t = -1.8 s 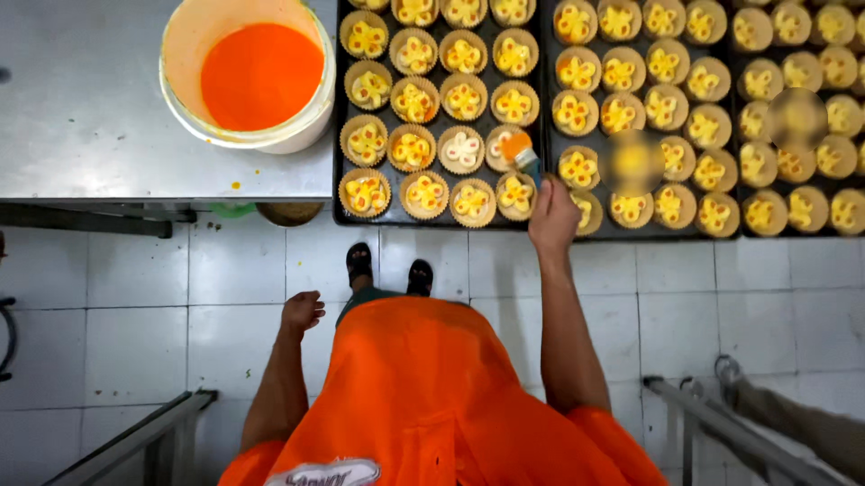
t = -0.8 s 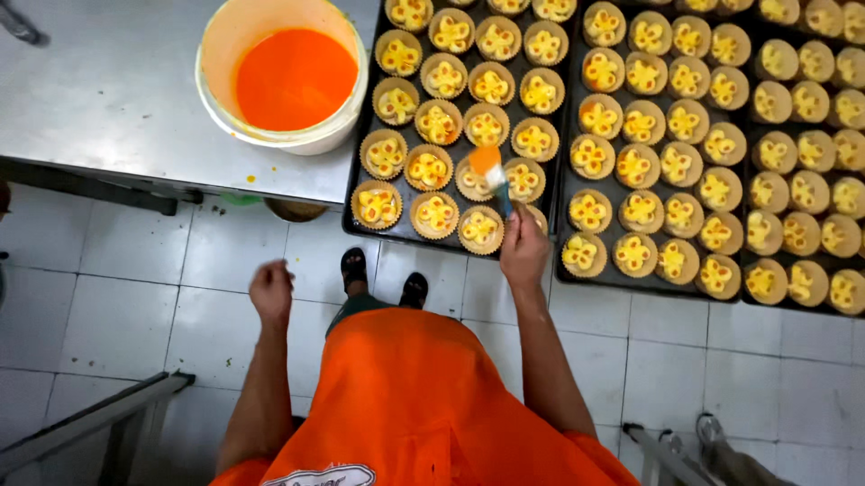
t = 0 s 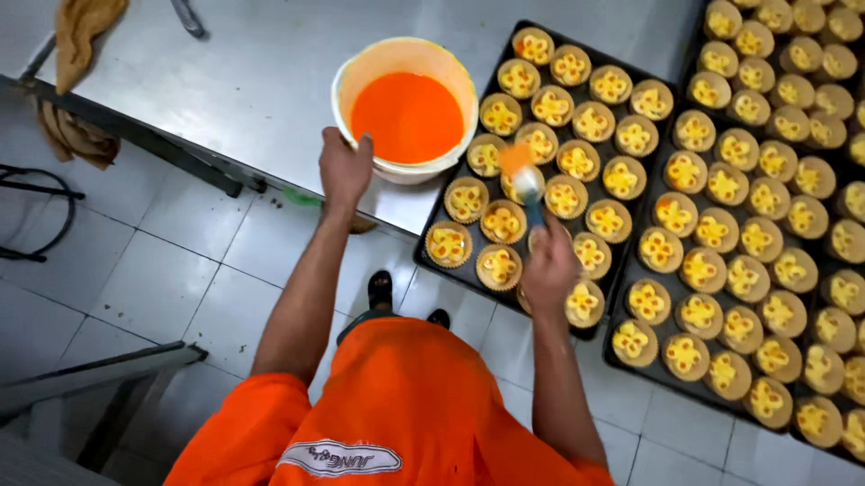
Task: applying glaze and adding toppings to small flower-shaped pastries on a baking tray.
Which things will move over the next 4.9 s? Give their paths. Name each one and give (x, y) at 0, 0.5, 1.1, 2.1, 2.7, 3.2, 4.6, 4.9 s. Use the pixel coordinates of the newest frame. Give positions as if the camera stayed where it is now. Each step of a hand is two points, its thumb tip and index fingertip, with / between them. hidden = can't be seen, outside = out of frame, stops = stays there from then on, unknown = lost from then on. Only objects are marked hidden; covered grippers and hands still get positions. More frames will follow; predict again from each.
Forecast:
pastry brush: (527, 186) (437, 137) (313, 192) hidden (399, 254) (401, 251) hidden hidden
white bucket of orange glaze: (404, 109) (403, 112) (279, 168) (293, 269) (406, 247) (411, 239) hidden hidden
left hand: (369, 136)/(348, 138) (394, 45)/(404, 63) (222, 78)/(227, 91) (275, 248)/(298, 257) (339, 300)/(348, 300) (336, 291)/(342, 292) (410, 251)/(417, 254) (433, 241)/(434, 238)
right hand: (545, 226)/(549, 212) (446, 141)/(460, 123) (446, 267)/(440, 251) (302, 252)/(311, 261) (397, 240)/(408, 246) (402, 244)/(417, 247) (471, 294)/(480, 281) (506, 313)/(520, 302)

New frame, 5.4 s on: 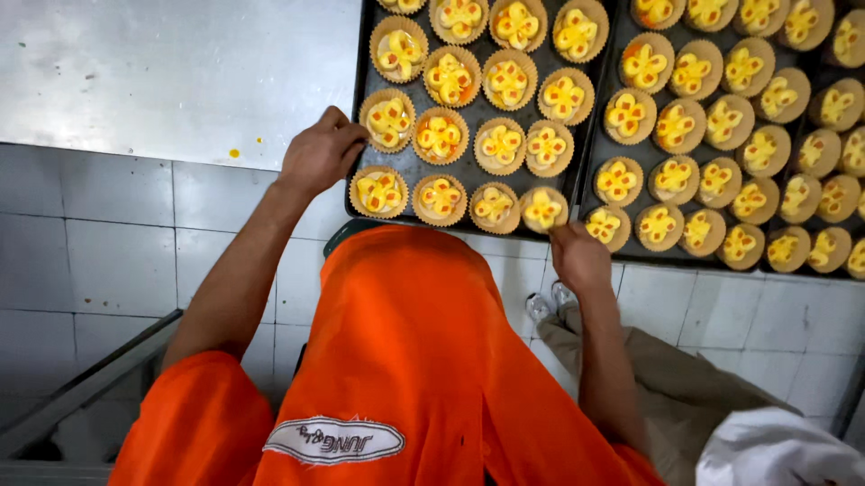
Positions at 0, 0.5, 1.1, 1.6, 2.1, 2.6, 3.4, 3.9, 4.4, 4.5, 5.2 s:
left hand: (361, 147)/(366, 140) (359, 150)/(362, 150) (418, 145)/(424, 131) (377, 80)/(379, 72) (430, 93)/(428, 86) outside outside outside (347, 1)/outside (321, 63)/(314, 39) (321, 311)/(314, 302)
right hand: (553, 238)/(554, 233) (563, 186)/(560, 174) (561, 145)/(555, 131) (541, 118)/(536, 95) (596, 68)/(593, 48) (541, 51)/(537, 30) (585, 1)/outside outside outside outside outside

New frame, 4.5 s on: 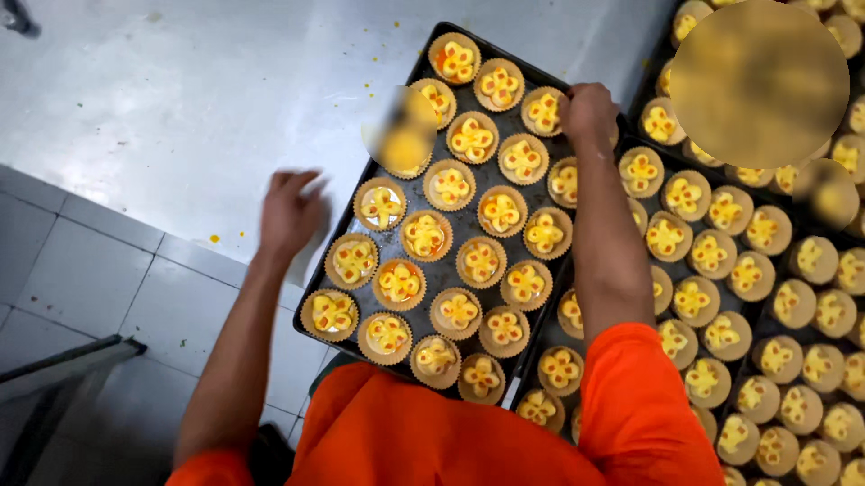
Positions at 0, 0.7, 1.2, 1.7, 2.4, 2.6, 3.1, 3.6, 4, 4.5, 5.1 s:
flower pastry in paper cup: (602, 418) (602, 418) (602, 418) (602, 418) (593, 431) stops
flower pastry in paper cup: (645, 436) (645, 436) (645, 436) (645, 436) (645, 436) (649, 435) (621, 434) (623, 438) (632, 449) stops
flower pastry in paper cup: hidden hidden hidden hidden (636, 385) (636, 385) (636, 385) (636, 385) (636, 385) (616, 377) (615, 383)
left hand: (319, 195)/(320, 175) (245, 404)/(244, 390) (268, 388)/(268, 375) (322, 376)/(321, 366) (417, 412)/(418, 403) (465, 450)/(465, 438) (567, 457)/(565, 445) (566, 415)/(565, 403) (552, 384)/(558, 373) (551, 381)/(551, 376) (561, 325)/(566, 316)
right hand: (565, 94)/(567, 103) (529, 66)/(531, 78) (521, 128)/(525, 128) (593, 356)/(598, 347) (582, 446)/(581, 439) (615, 454)/(627, 449) outside/(683, 485) (649, 452)/(657, 456) (651, 426)/(653, 419) (593, 396)/(598, 388) (654, 362)/(652, 364)

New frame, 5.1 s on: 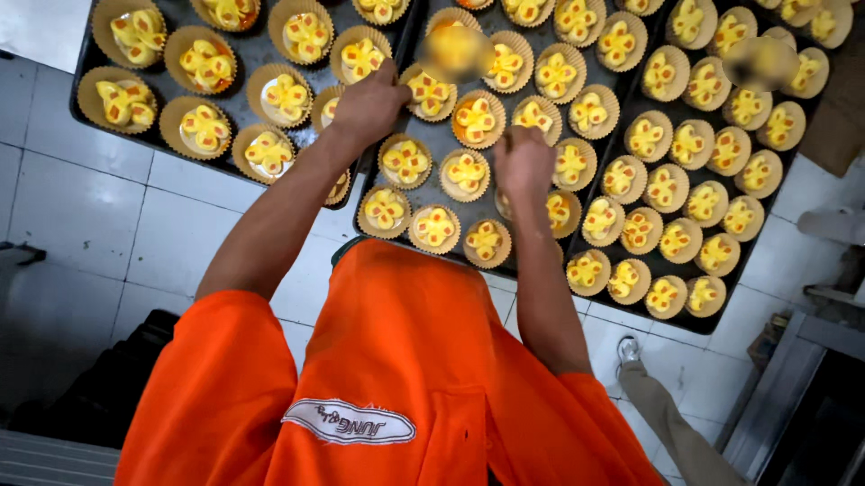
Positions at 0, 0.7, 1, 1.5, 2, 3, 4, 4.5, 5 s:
left hand: (395, 109)/(403, 99) (413, 84)/(409, 78) (418, 41)/(429, 37) (421, 34)/(425, 20) outside outside outside outside (573, 53)/(575, 45)
right hand: (495, 139)/(496, 145) (617, 130)/(618, 130) (618, 92)/(618, 100) (567, 107)/(567, 108) (650, 29)/(646, 35) (595, 86)/(593, 90) (601, 234)/(596, 231) (616, 248)/(609, 241) (572, 279)/(579, 276)

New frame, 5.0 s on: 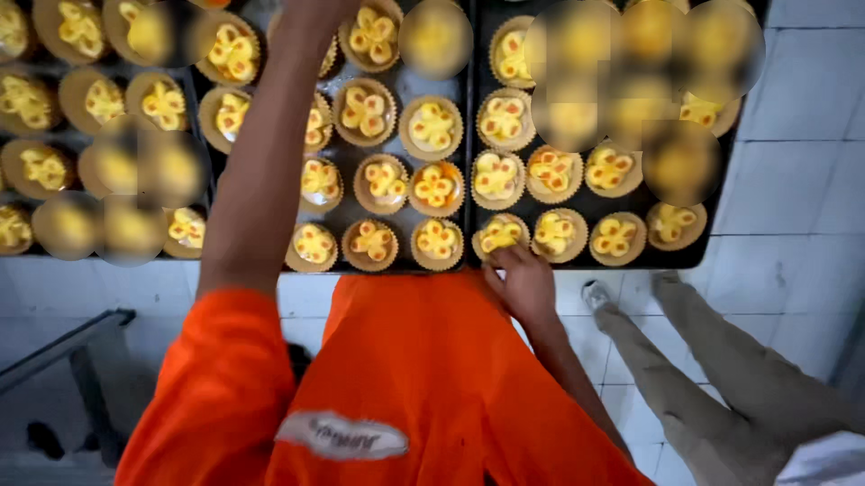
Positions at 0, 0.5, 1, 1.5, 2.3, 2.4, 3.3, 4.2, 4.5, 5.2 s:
flower pastry in paper cup: (674, 223) (674, 223) (674, 223) (680, 244) (679, 253) stops
flower pastry in paper cup: (497, 178) (497, 178) (497, 178) (497, 178) (505, 191) (506, 192) (513, 199) hidden hidden (518, 206)
flower pastry in paper cup: (554, 173) (554, 173) (554, 173) (554, 173) (554, 173) (554, 173) (560, 189) (564, 197) stops
flower pastry in paper cup: (612, 169) (612, 169) (612, 169) (612, 169) (612, 169) (614, 178) (631, 200) stops
flower pastry in paper cup: hidden hidden hidden (651, 125) (651, 125) (651, 125) (651, 125) (651, 125) (640, 126) (636, 134)
flower pastry in paper cup: hidden hidden hidden hidden (531, 73) (531, 73) (531, 73) (531, 73) (531, 73) (518, 61)
left hand: (374, 18)/(375, 6) (402, 251)/(401, 237) (408, 314)/(409, 300) (485, 299)/(488, 286) (495, 216)/(496, 215) (495, 216)/(494, 215) (497, 224)/(499, 224) (552, 161)/(561, 156) (558, 161)/(562, 159) (484, 43)/(484, 44)
right hand: (485, 264)/(495, 256) (547, 279)/(552, 272) (622, 284)/(623, 260) (689, 273)/(691, 265) (664, 205)/(666, 192) (637, 203)/(641, 194) (574, 210)/(594, 214) (686, 164)/(686, 143) (640, 158)/(651, 154) (603, 87)/(608, 95)

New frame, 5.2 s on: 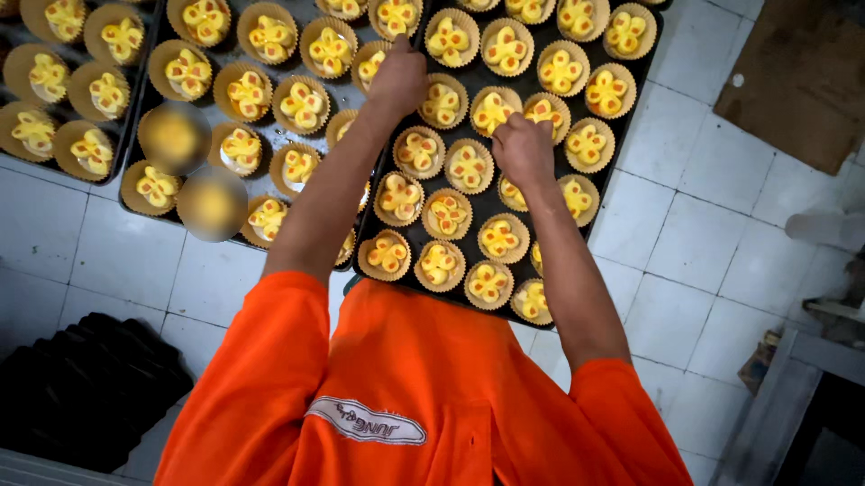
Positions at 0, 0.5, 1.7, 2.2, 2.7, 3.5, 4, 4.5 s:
left hand: (417, 78)/(418, 81) (438, 13)/(446, 0) (494, 6)/(485, 6) outside (522, 186)/(507, 185) (682, 249)/(675, 238) outside outside
right hand: (498, 139)/(501, 147) (487, 157)/(490, 162) (489, 275)/(489, 270) (497, 271)/(493, 267) (625, 131)/(626, 112) (660, 71)/(658, 41) (700, 8)/outside outside

